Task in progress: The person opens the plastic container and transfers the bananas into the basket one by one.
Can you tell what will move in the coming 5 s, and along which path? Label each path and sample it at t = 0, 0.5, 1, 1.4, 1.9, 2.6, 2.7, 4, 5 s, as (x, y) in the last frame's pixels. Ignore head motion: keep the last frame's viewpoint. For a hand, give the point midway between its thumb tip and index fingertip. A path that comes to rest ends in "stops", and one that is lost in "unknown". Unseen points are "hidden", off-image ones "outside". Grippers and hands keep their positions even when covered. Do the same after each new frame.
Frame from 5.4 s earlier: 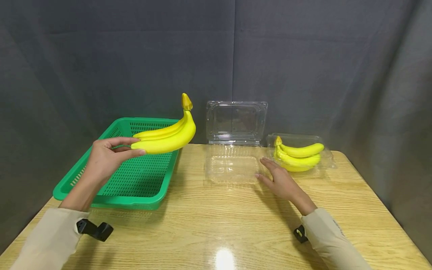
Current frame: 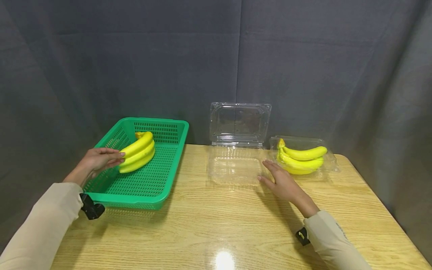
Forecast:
left hand: (131, 152) (131, 155) (130, 158) (129, 158) (128, 157) (128, 156) (127, 156) (133, 139) (164, 133)

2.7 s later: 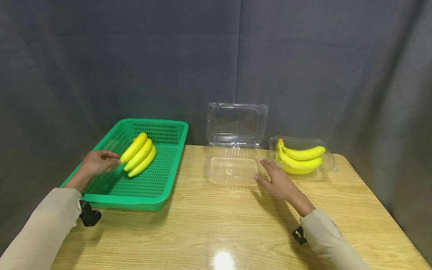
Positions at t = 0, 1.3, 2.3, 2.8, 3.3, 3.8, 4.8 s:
left hand: (127, 157) (133, 140) (164, 134) (183, 137) (197, 139) (211, 141) (245, 146)
right hand: (257, 166) (266, 155) (279, 149) (287, 149) (295, 150) (304, 151) (320, 153)

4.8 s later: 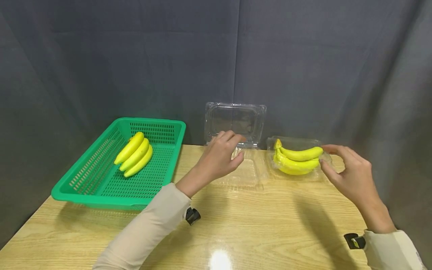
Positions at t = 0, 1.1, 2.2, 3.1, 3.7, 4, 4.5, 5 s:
left hand: (243, 146) (263, 148) (270, 156) (272, 163) stops
right hand: (318, 154) (327, 158) (330, 165) (326, 169) stops

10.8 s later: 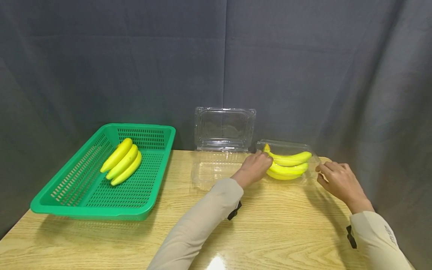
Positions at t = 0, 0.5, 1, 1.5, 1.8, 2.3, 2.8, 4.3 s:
left hand: (263, 162) (264, 159) (263, 157) (263, 153) (264, 153) (266, 150) (267, 148) (265, 134)
right hand: (314, 170) (314, 168) (317, 167) (320, 163) (320, 160) (322, 156) (323, 152) (322, 137)

